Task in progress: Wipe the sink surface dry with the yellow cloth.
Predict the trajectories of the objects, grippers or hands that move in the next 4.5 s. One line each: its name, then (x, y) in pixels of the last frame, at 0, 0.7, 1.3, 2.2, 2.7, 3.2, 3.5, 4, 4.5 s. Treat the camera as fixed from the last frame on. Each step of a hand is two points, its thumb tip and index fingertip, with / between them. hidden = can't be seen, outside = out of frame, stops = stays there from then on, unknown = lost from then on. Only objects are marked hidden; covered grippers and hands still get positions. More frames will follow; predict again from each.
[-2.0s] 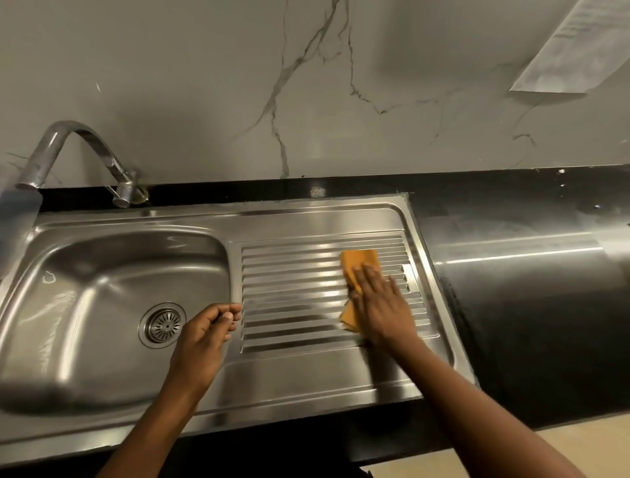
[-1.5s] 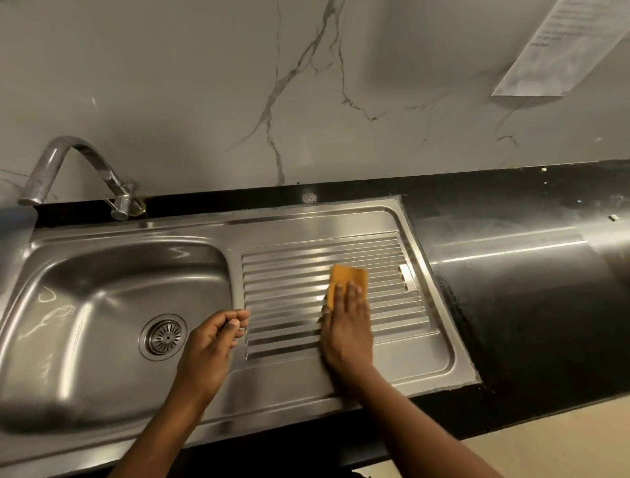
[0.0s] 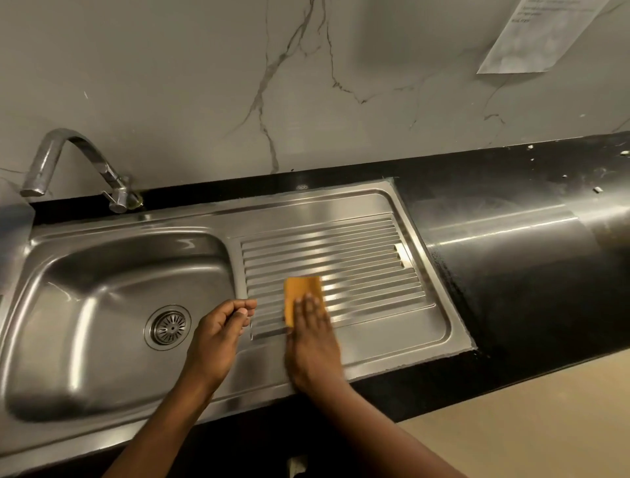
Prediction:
yellow cloth: (302, 294) (404, 297) (393, 231) (296, 234) (399, 270) (231, 287) (246, 228) (204, 203) (121, 230)
left hand: (240, 310)/(256, 303) (274, 305)/(288, 299) (278, 295)/(290, 288) (214, 312)/(225, 307) (223, 319)/(237, 315) (179, 326)/(192, 320) (132, 316)/(153, 310) (72, 313)/(94, 306) (40, 305)/(69, 297)
right hand: (292, 328)/(304, 296) (400, 329)/(410, 299) (389, 251)/(395, 233) (291, 261)/(298, 238) (381, 289)/(395, 271) (233, 316)/(230, 295) (255, 219)/(252, 219) (184, 237)/(196, 203) (131, 259)/(122, 227)

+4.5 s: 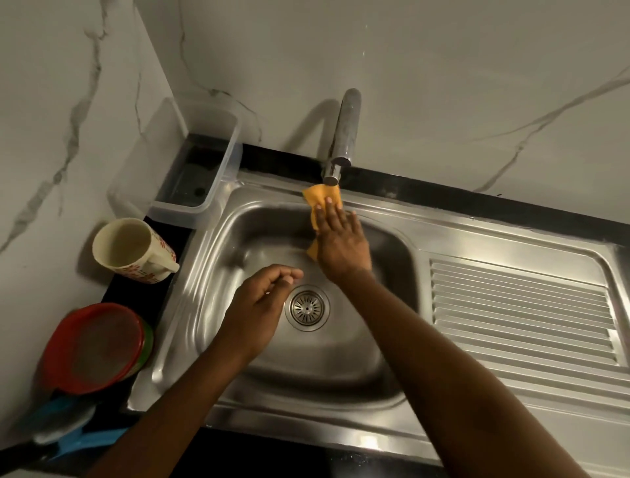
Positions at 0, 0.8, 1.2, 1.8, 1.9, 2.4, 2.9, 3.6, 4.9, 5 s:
yellow cloth: (322, 204) (246, 185) (310, 202) (242, 168) (214, 164) (213, 197) (212, 233) (205, 382) (184, 375) (204, 382)
clear plastic container: (181, 163) (181, 163) (197, 159) (193, 150) (192, 149) (194, 156) (199, 152) (182, 154) (175, 163) (175, 163)
left hand: (290, 278)/(303, 274) (229, 234)/(234, 222) (215, 218)/(204, 194) (195, 208)/(192, 211) (199, 200)/(195, 204) (204, 204)/(199, 201) (198, 201)/(196, 203) (188, 239)/(187, 223) (201, 284)/(210, 273) (200, 285)/(210, 277)
right hand: (319, 237)/(323, 201) (232, 222)/(246, 188) (306, 236)/(312, 202) (233, 196)/(241, 171) (216, 200)/(221, 176) (197, 272)/(191, 248) (206, 268)/(204, 235) (244, 400)/(214, 388) (214, 411)/(185, 386) (243, 416)/(212, 393)

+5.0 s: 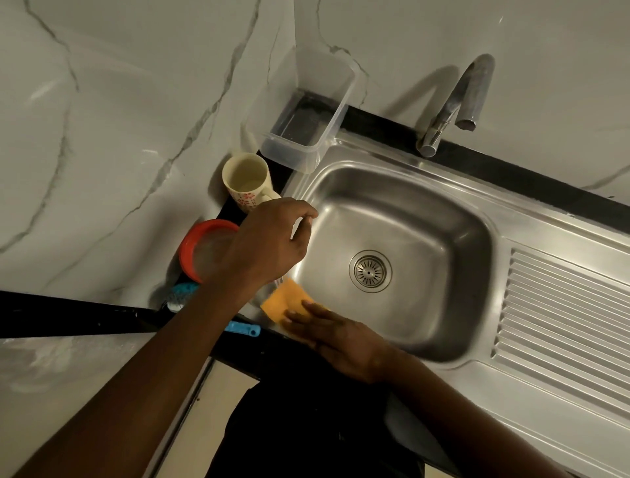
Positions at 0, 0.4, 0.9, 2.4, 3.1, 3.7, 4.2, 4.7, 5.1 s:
yellow cloth: (287, 304) (431, 344) (342, 334) hidden (327, 202) (319, 225) (329, 267) (330, 234) (413, 236)
left hand: (308, 218)/(314, 214) (324, 232)/(330, 227) (324, 247)/(330, 242) (313, 246)/(322, 236) (284, 229)/(301, 216) (294, 227)/(308, 219) (299, 231)/(312, 225) (302, 242)/(317, 236) (307, 240)/(322, 235)
right hand: (314, 339)/(293, 314) (418, 317)/(406, 318) (320, 300)/(319, 325) (290, 254)/(281, 270) (325, 202)/(304, 209) (320, 231)/(331, 244) (313, 296)/(299, 270) (343, 264)/(328, 244) (409, 260)/(413, 236)

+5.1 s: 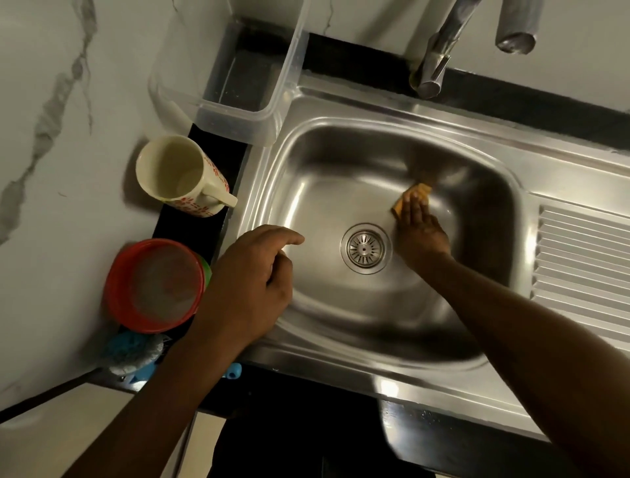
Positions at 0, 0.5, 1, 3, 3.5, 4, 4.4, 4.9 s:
yellow cloth: (412, 199) (392, 264) (332, 326) (449, 205) (440, 204) (433, 203) (432, 202) (334, 186)
left hand: (280, 251)/(300, 236) (310, 258)/(330, 243) (324, 251)/(343, 233) (345, 269)/(365, 249) (334, 277)/(354, 256) (336, 282)/(358, 264) (328, 283)/(351, 267) (311, 294)/(333, 276)
right hand: (410, 228)/(411, 199) (383, 284)/(382, 275) (313, 300)/(310, 301) (483, 171)/(487, 145) unknown

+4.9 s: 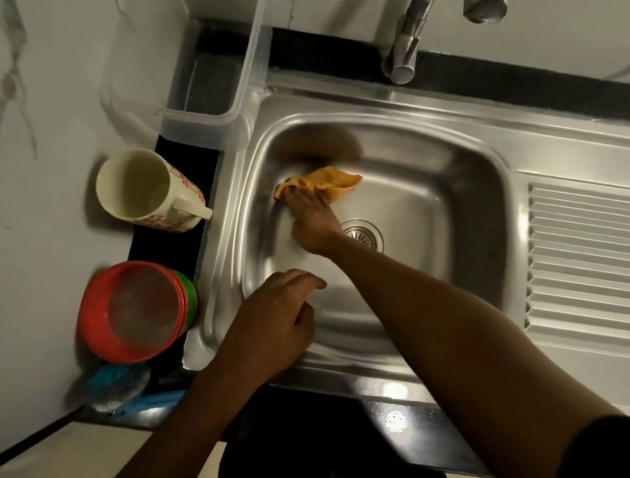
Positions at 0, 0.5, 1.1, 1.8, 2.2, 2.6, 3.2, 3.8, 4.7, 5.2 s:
yellow cloth: (318, 184) (382, 178) (317, 152) (267, 238) (318, 267) (388, 295) (375, 265) outside (193, 69) (206, 74)
left hand: (303, 301)/(324, 279) (293, 298)/(316, 276) (282, 301)/(306, 278) (277, 312)/(295, 282) (263, 325)/(283, 304) (375, 323)/(357, 299) (316, 280)/(277, 227) (133, 109)/(124, 87) (137, 149)/(129, 132) (71, 162)/(100, 142)
right hand: (299, 224)/(290, 192) (380, 204)/(390, 185) (318, 151)/(306, 144) (260, 261)/(265, 259) (339, 296)/(315, 266) (395, 317)/(381, 289) (385, 215)/(365, 139) outside (194, 5)/(201, 34) outside

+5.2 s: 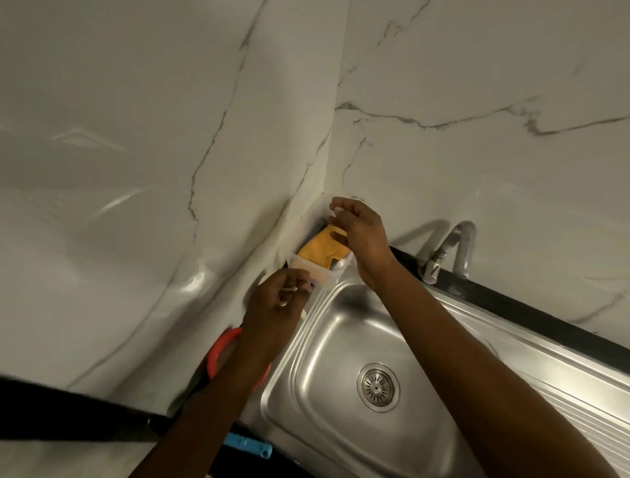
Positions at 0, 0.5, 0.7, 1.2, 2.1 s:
blue dish brush: (241, 443) (241, 443) (241, 443) (206, 433) (227, 378)
left hand: (311, 281)/(311, 276) (272, 446)/(275, 434) outside outside/(161, 474) (176, 435)/(184, 423)
right hand: (340, 211)/(332, 205) (333, 432)/(316, 422) outside/(274, 469) (228, 458)/(229, 432) (231, 382)/(219, 387)

